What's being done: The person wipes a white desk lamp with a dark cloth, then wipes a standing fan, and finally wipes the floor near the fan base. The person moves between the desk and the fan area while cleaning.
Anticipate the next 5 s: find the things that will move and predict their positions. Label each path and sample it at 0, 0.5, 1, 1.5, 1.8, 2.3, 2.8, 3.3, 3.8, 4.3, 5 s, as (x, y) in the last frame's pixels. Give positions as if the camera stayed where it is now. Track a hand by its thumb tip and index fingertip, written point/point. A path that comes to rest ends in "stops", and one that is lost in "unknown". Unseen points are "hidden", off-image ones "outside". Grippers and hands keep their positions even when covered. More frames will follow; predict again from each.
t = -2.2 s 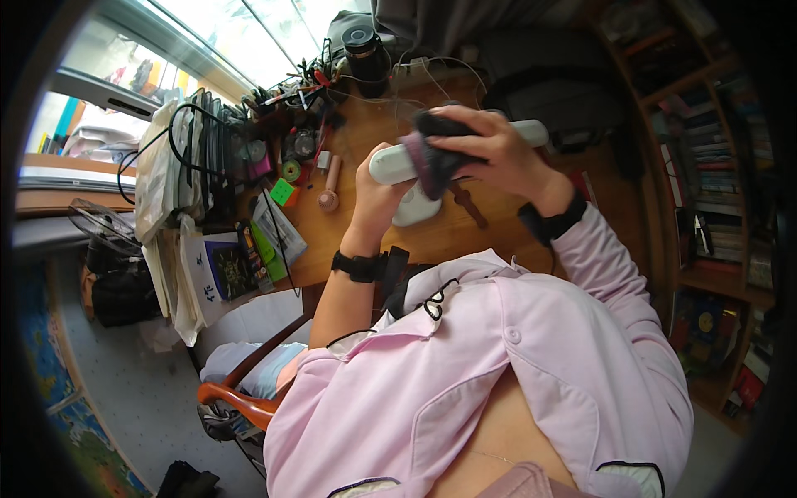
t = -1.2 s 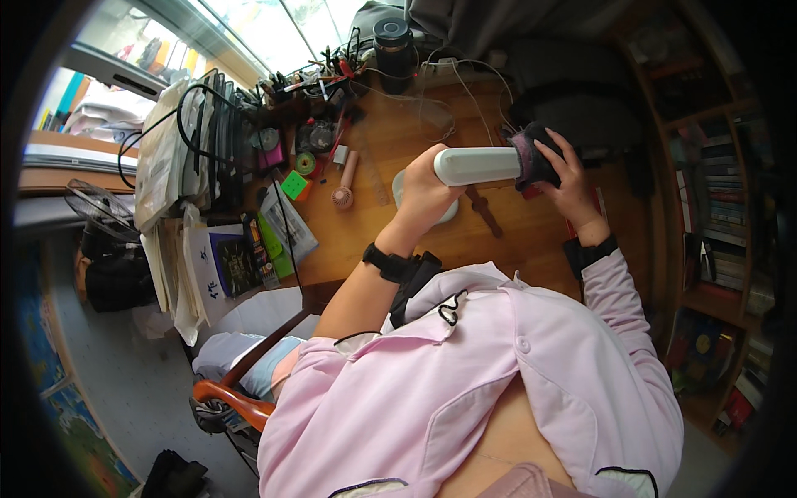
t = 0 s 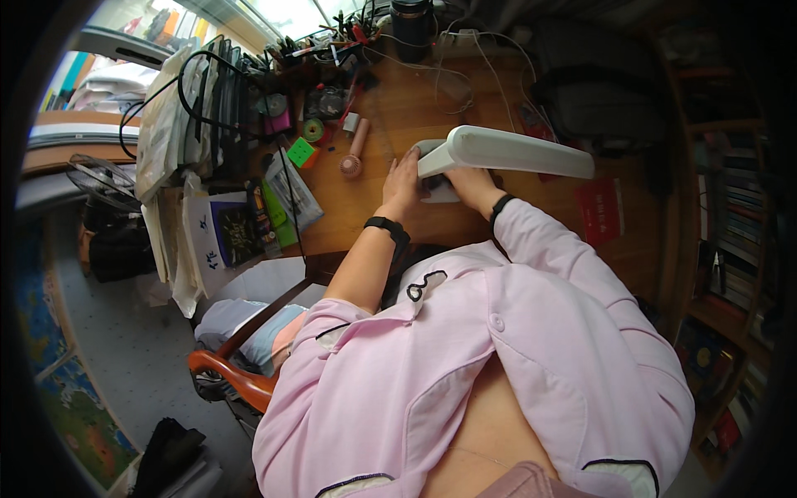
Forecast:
white desk lamp: (476, 148) (480, 151) (483, 146) (483, 144) (483, 146) (483, 145) (487, 149) (489, 148) (497, 153) (494, 153) (467, 151)
dark cloth: (435, 181) (440, 162) (444, 176) (443, 175) (457, 193) (460, 190) (466, 187) (467, 183) (448, 131) (430, 141) (459, 195)
left hand: (424, 192)/(418, 147) (422, 194)/(418, 149) (422, 191)/(418, 148) (422, 192)/(418, 149) (421, 191)/(419, 149) (422, 191)/(420, 149) (420, 189)/(419, 150) (422, 191)/(419, 150) (427, 194)/(401, 140) (426, 194)/(387, 150) (421, 195)/(394, 147)
right hand: (452, 176)/(443, 170) (447, 158)/(441, 149) (455, 162)/(450, 157) (461, 164)/(455, 155) (473, 191)/(468, 184) (485, 207)/(467, 187) (486, 179)/(472, 165) (483, 167)/(471, 156) (431, 168)/(410, 147) (437, 161)/(422, 141) (470, 199)/(452, 190)

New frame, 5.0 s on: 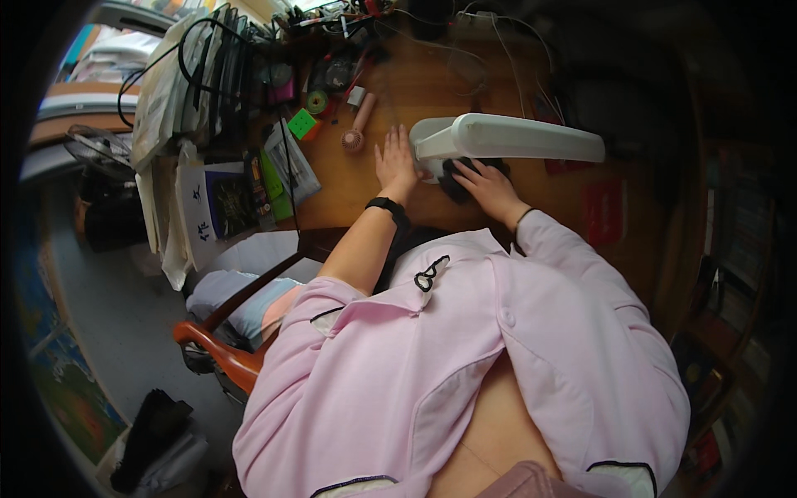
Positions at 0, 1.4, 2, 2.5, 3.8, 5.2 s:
white desk lamp: (476, 136) (457, 134) (458, 130) (460, 129) (470, 131) (457, 150)
dark cloth: (463, 179) (477, 167) (475, 165) hidden (478, 168) (487, 162)
left hand: (425, 177)/(400, 125) (418, 172)/(423, 144) (421, 164)/(424, 141) (424, 156)/(426, 138) (437, 176)/(426, 158) (466, 209)/(457, 204)
right hand: (474, 185)/(457, 174) (483, 158)/(473, 141) (481, 156)/(473, 144) (466, 137)/(462, 131) (486, 171)/(478, 151) (492, 183)/(483, 166)

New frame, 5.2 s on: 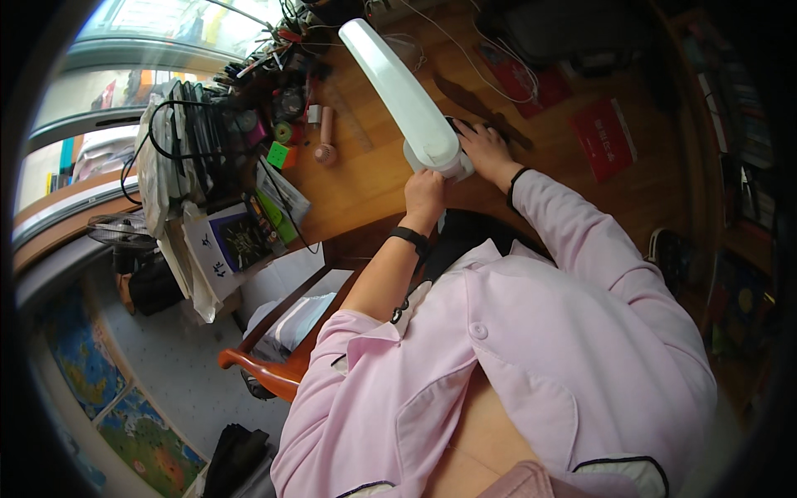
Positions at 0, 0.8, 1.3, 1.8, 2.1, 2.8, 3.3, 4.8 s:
white desk lamp: (423, 128) (406, 144) (412, 142) (406, 113) (400, 106) (405, 117) (406, 103) (413, 119)
dark cloth: (458, 129) (484, 159) (476, 144) (481, 160) (483, 160) (497, 172) (492, 170) (451, 128)
left hand: (452, 181)/(441, 179) (449, 188)/(453, 175) (443, 198)/(453, 175) (452, 195)/(461, 162) (454, 186)/(456, 153) (437, 187)/(457, 159) (440, 185)/(457, 156) (387, 108)/(424, 74)
right hand: (470, 147)/(456, 135) (491, 166)/(477, 145) (484, 152)/(467, 134) (484, 163)/(476, 139) (488, 167)/(477, 144) (488, 183)/(476, 157) (496, 168)/(481, 146) (453, 165)/(454, 117)

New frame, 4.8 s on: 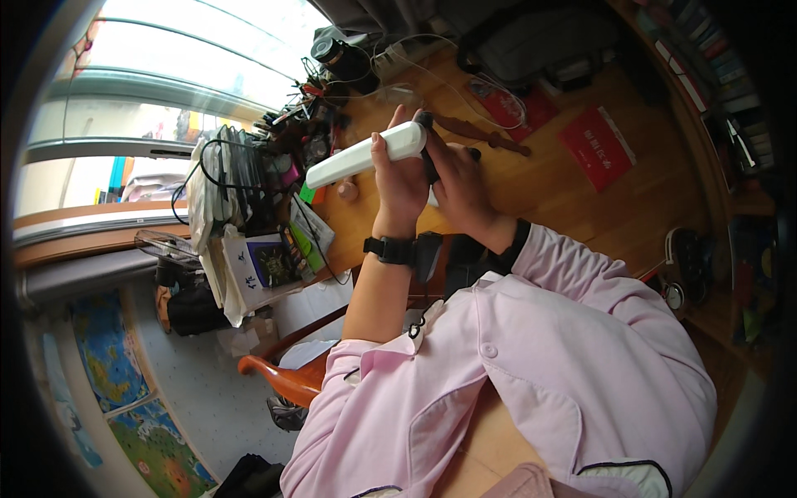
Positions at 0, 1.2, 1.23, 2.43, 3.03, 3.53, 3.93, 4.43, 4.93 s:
white desk lamp: (396, 143) (402, 143) (403, 143) (402, 149) (404, 145) (415, 129) (418, 126) (413, 135) (415, 148)
dark cloth: (432, 149) (441, 157) (440, 155) (436, 163) (456, 173) (464, 159) (464, 164) (471, 180) (478, 148)
left hand: (372, 135)/(404, 108) (380, 135)/(411, 112) (380, 135)/(410, 112) (386, 145)/(398, 120) (386, 142)/(410, 128) (396, 127)/(425, 121) (399, 121)/(419, 117) (390, 129)/(419, 122) (391, 122)/(421, 121)
right hand: (442, 183)/(430, 138) (440, 162)/(443, 132) (438, 161)/(440, 130) (439, 160)/(436, 136) (476, 161)/(475, 153) (473, 151)/(463, 134) (478, 157)/(471, 148) (486, 160)/(479, 157) (477, 143)/(470, 136)

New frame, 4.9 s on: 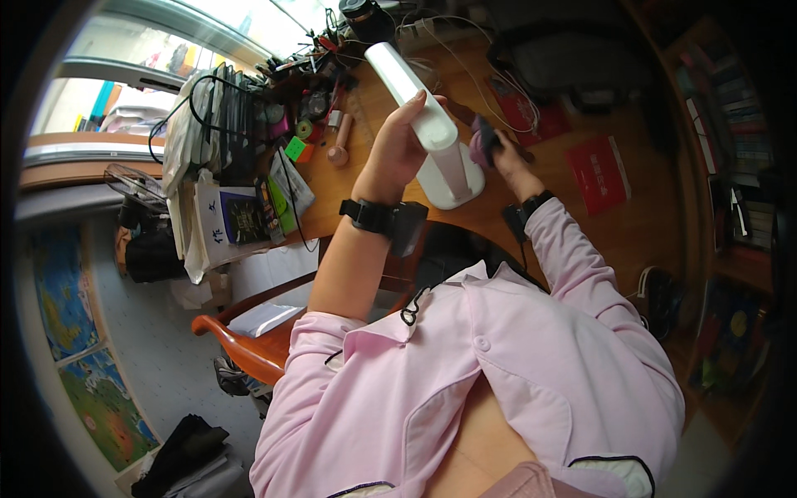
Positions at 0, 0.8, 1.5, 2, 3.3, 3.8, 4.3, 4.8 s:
white desk lamp: (431, 127) (428, 145) (431, 174) (430, 170) (429, 172) (429, 172) (427, 172) (424, 165)
dark cloth: (483, 142) (460, 166) (445, 135) (443, 135) (442, 206) (447, 210) (446, 208) (480, 154)
left hand: (415, 94)/(444, 101) (440, 117)/(444, 117) (425, 108)/(446, 102) (431, 116)/(447, 107) (434, 154)/(437, 137) (434, 156)/(435, 137) (433, 154)/(434, 137) (427, 124)/(430, 114)
right hand: (484, 138)/(477, 129) (443, 177)/(435, 148) (453, 140)/(448, 110) (447, 137)/(439, 117) (443, 207)/(433, 200) (450, 218)/(441, 205) (450, 222)/(444, 212) (484, 174)/(480, 151)

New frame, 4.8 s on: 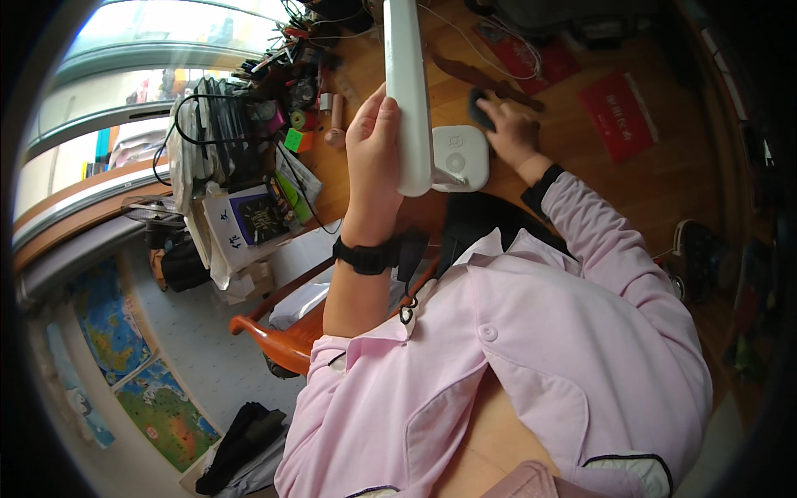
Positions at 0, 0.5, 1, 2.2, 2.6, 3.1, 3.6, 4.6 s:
white desk lamp: (415, 137) (438, 127) (452, 100) (495, 92) (492, 93) (489, 95) (482, 90) (489, 89)
dark cloth: (482, 110) (481, 129) (470, 138) (447, 124) (455, 122) (482, 150) (454, 170) (451, 155)
left hand: (393, 100)/(400, 85) (423, 81)/(431, 69) (397, 136)/(401, 127) (439, 170)/(439, 148) (439, 172)/(439, 149) (433, 178)/(440, 148) (448, 165)/(449, 164) (448, 146)/(433, 139)
right hand: (491, 130)/(481, 107) (490, 144)/(477, 129) (480, 140)/(463, 131) (452, 135)/(450, 115) (462, 128)/(461, 119) (493, 154)/(477, 146) (469, 186)/(454, 171) (506, 162)/(477, 142)

